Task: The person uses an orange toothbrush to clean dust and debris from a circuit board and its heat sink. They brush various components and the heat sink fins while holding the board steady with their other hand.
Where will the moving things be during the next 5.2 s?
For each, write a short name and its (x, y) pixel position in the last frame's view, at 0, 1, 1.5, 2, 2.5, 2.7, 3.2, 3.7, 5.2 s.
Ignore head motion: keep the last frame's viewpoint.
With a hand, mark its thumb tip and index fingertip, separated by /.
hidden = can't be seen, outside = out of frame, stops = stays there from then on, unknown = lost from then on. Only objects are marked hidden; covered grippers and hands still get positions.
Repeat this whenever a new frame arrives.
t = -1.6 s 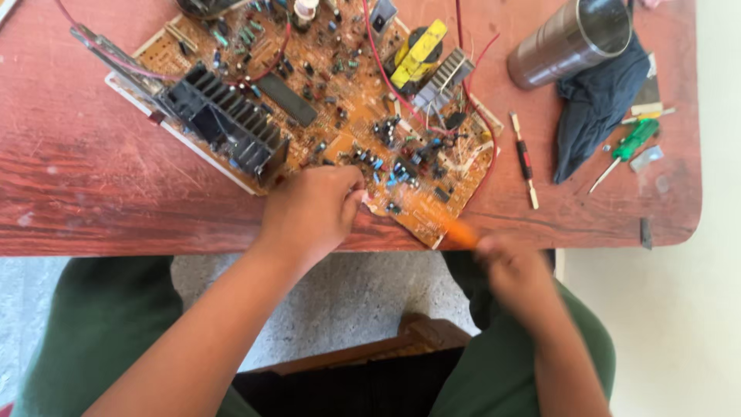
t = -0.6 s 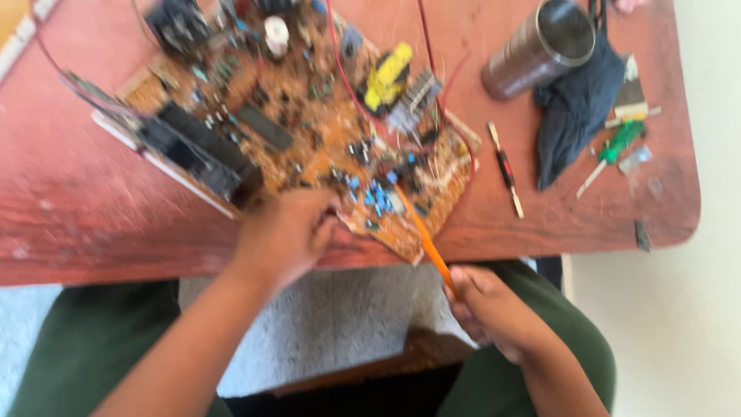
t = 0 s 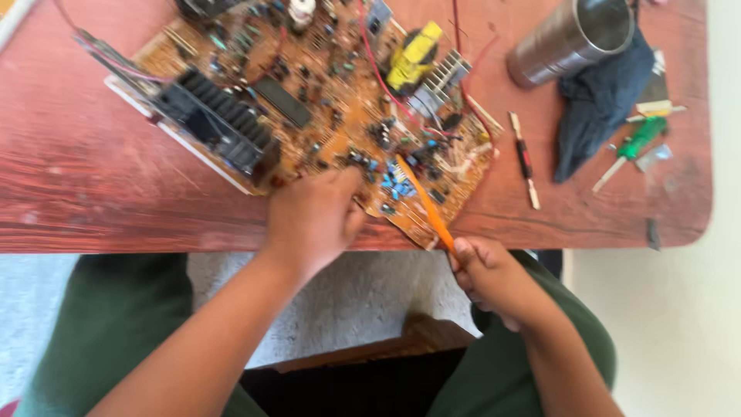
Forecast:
orange toothbrush: (431, 210) (425, 214) (429, 243) (432, 246) (422, 236) (429, 226) (428, 232) (422, 226) (416, 224)
brown circuit board with black heat sink and yellow transformer: (322, 95) (327, 102) (342, 98) (334, 93) (329, 96) (340, 89) (328, 90) (331, 91) (346, 103)
left hand: (356, 211)/(351, 203) (369, 219)/(366, 198) (394, 212)/(360, 149) (386, 201)/(354, 149) (377, 189)/(355, 142) (385, 211)/(355, 144) (380, 208)/(353, 140) (374, 193)/(355, 143) (373, 188)/(358, 145)
right hand: (467, 264)/(471, 292) (457, 260)/(464, 261) (451, 286)/(463, 296) (458, 287)/(461, 293) (463, 277)/(467, 270) (455, 265)/(462, 267) (453, 261)/(452, 280) (439, 275)/(437, 295) (437, 264)/(434, 279)

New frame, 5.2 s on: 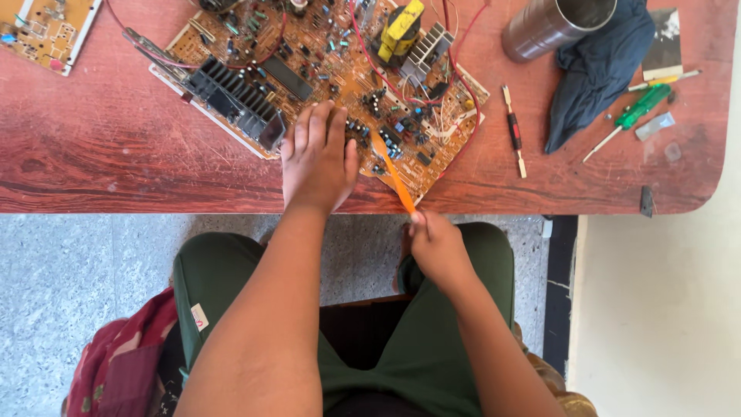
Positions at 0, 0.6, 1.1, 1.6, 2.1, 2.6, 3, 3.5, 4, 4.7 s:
orange toothbrush: (397, 180) (397, 191) (392, 176) (407, 196) (401, 187) (397, 189) (418, 175) (421, 180) (425, 180) (427, 184)
left hand: (353, 145)/(340, 108) (352, 148)/(341, 112) (352, 150)/(341, 115) (350, 149)/(340, 113) (353, 144)/(340, 111) (355, 155)/(340, 112) (352, 170)/(339, 115) (349, 170)/(341, 116) (347, 175)/(339, 115) (349, 178)/(344, 124)
right hand: (412, 214)/(413, 229) (412, 224)/(411, 242) (405, 208)/(408, 219) (421, 242)/(421, 215) (415, 223)/(424, 231) (410, 222)/(420, 229) (421, 220)/(429, 224) (435, 213)/(437, 229) (450, 221)/(451, 238) (447, 223)/(444, 240)

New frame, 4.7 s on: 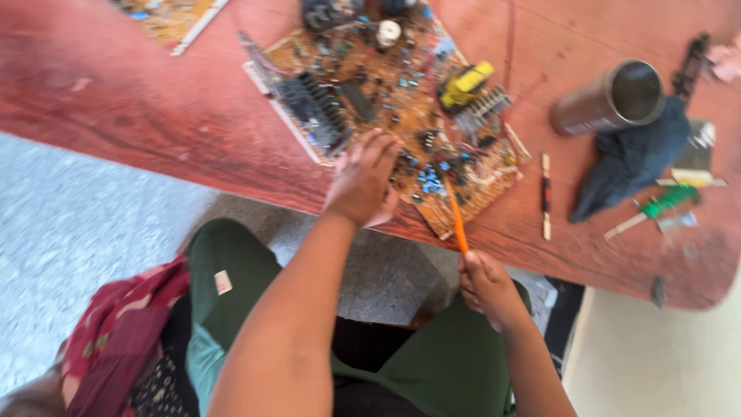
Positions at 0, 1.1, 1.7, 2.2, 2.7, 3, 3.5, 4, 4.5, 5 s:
orange toothbrush: (455, 214) (442, 216) (436, 205) (439, 200) (446, 217) (444, 211) (441, 204) (442, 220) (429, 231) (433, 216)
left hand: (386, 192)/(393, 144) (384, 181)/(392, 143) (383, 181)/(391, 142) (383, 181)/(392, 145) (392, 190)/(388, 143) (396, 178)/(391, 146) (385, 183)/(389, 145) (388, 190)/(386, 142) stops
right hand: (467, 253)/(461, 269) (452, 251)/(461, 262) (445, 241)/(451, 250) (445, 237)/(450, 245) (451, 247)/(455, 253) (452, 246)/(455, 249) (449, 243)/(446, 261) (450, 251)/(452, 260) (436, 265)/(442, 269) (442, 246)/(450, 252)

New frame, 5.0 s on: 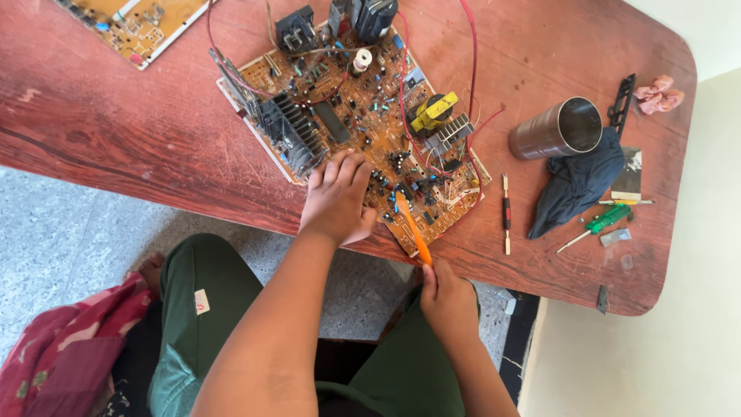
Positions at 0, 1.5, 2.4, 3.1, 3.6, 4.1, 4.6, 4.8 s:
orange toothbrush: (417, 234) (422, 225) (418, 154) (411, 151) (414, 154) (409, 148) stops
brown circuit board with black heat sink and yellow transformer: (362, 120) (366, 120) (374, 120) (379, 118) (384, 119) (383, 116) (393, 119) (390, 116)
left hand: (373, 210)/(370, 163) (371, 214)/(378, 179) (379, 209)/(384, 190) (378, 201)/(369, 212) (376, 200)/(377, 208) (384, 218)/(361, 212) (379, 205)/(388, 197) (364, 201)/(365, 196)
right hand: (426, 264)/(433, 269) (425, 263)/(430, 271) (419, 184)/(431, 193) (407, 184)/(427, 195) stops

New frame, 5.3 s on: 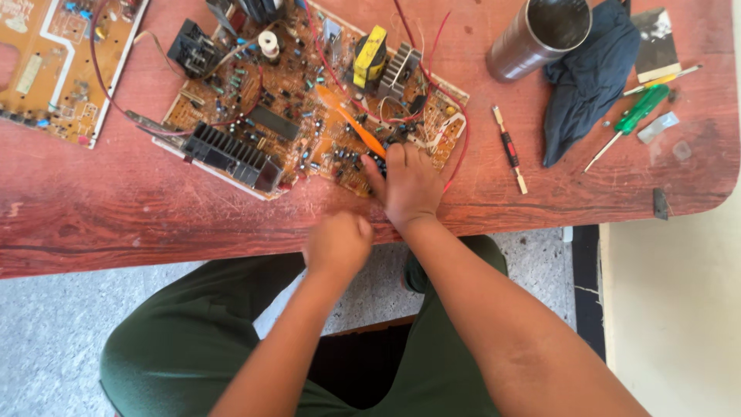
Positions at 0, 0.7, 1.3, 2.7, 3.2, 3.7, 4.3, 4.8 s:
orange toothbrush: (358, 127) (365, 124) (372, 111) (361, 186) (388, 182) (405, 207) (393, 169) (410, 151)
brown circuit board with black heat sink and yellow transformer: (308, 104) (312, 105) (317, 91) (278, 122) (277, 140) (273, 152) (281, 137) (290, 136)
left hand: (364, 220)/(359, 234) (367, 232)/(380, 224) (331, 341)/(342, 300) (254, 205)/(242, 145) (238, 204)/(223, 149) (216, 195)/(220, 158) (230, 199)/(224, 159) (236, 195)/(231, 156)
right hand: (367, 158)/(394, 160) (370, 159)/(399, 162) (373, 159)/(402, 161) (385, 222)/(395, 212) (404, 217)/(413, 209) (417, 230)/(431, 227) (426, 199)/(435, 195) (442, 184)/(454, 185)

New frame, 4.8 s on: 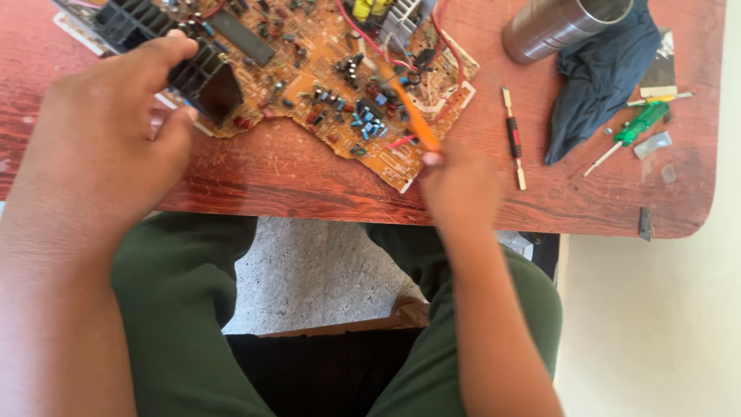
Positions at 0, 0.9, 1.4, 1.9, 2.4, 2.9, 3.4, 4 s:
orange toothbrush: (412, 111) (429, 131) (446, 113) (445, 125) (431, 87) (418, 74) (427, 56) (434, 120)
brown circuit board with black heat sink and yellow transformer: (289, 35) (298, 44) (314, 15) (286, 20) (298, 6) outside outside (305, 1)
left hand: (192, 111)/(192, 44) (231, 130)/(211, 69) (336, 94)/(317, 86) (394, 57)/(406, 52) (401, 44)/(413, 24) (388, 51)/(399, 22) (409, 32)/(391, 39) (373, 88)/(366, 89)
right hand: (445, 155)/(457, 159) (439, 169)/(438, 191) (465, 159)/(472, 167) (460, 164)/(472, 166) (430, 130)/(425, 150) (413, 112)/(397, 127) (421, 136)/(408, 137) (443, 181)/(442, 179)

